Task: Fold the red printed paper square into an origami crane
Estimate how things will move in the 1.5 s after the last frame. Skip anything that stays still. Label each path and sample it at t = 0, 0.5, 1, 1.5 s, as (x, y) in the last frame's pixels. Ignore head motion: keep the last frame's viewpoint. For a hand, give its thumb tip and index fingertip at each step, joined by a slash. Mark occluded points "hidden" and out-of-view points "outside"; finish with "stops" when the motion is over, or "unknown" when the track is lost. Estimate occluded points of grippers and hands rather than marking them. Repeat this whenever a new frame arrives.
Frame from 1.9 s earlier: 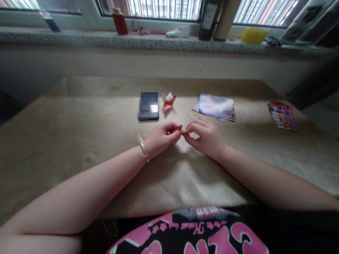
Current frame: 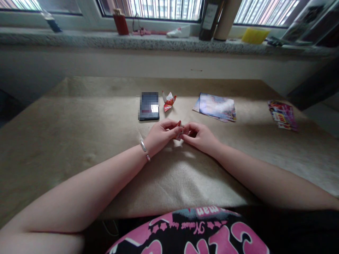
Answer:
right hand: (180, 136)/(183, 136) (183, 131)/(185, 133) (190, 124)/(187, 131) (184, 131)/(185, 131)

